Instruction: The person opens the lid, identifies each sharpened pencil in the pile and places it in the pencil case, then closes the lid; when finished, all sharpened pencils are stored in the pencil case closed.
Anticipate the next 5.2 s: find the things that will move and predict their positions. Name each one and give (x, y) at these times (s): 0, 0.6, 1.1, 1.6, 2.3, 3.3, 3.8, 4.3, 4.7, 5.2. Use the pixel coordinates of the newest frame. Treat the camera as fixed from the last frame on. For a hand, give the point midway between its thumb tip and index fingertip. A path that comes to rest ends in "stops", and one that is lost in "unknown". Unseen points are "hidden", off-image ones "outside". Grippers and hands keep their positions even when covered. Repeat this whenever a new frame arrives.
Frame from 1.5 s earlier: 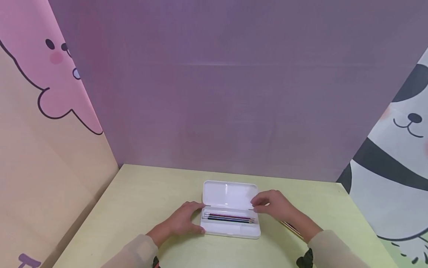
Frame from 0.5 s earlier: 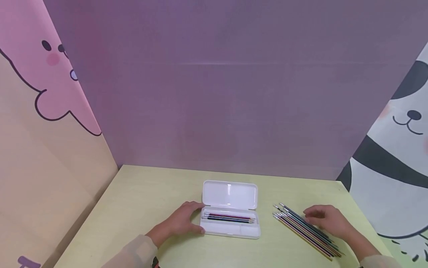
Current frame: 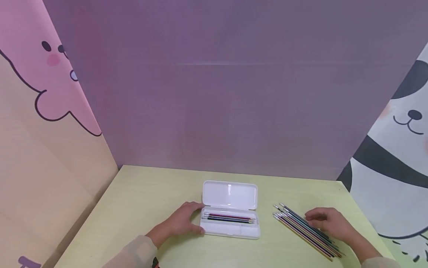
dark blue pencil: (308, 223) (307, 220) (307, 217) (289, 201) (240, 203) (229, 217) stops
right hand: (311, 216) (310, 215) (311, 214) (294, 200) (251, 202) (239, 214) (240, 212) (249, 205) (273, 201) (300, 209)

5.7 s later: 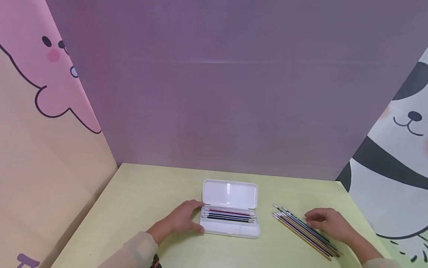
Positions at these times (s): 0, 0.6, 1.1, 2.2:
dark green pencil: (309, 228) (309, 228) (306, 222) (267, 203)
right hand: (310, 217) (310, 218) (308, 217) (273, 201)

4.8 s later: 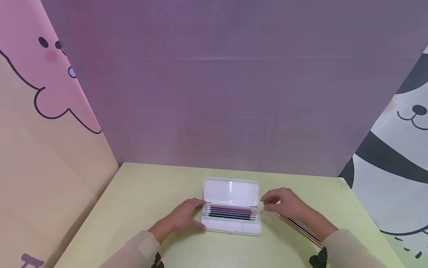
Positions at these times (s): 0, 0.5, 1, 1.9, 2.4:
teal pencil: (315, 229) (315, 229) (315, 229) (316, 226) (298, 209)
right hand: (269, 202) (303, 208) (314, 217) (312, 217) (295, 202)

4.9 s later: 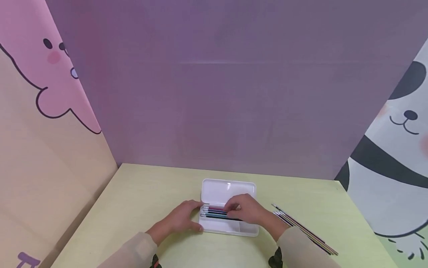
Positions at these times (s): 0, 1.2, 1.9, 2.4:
white pencil case lid: (229, 192) (229, 193) (230, 196) (230, 210)
right hand: (234, 210) (263, 210) (263, 210) (264, 216)

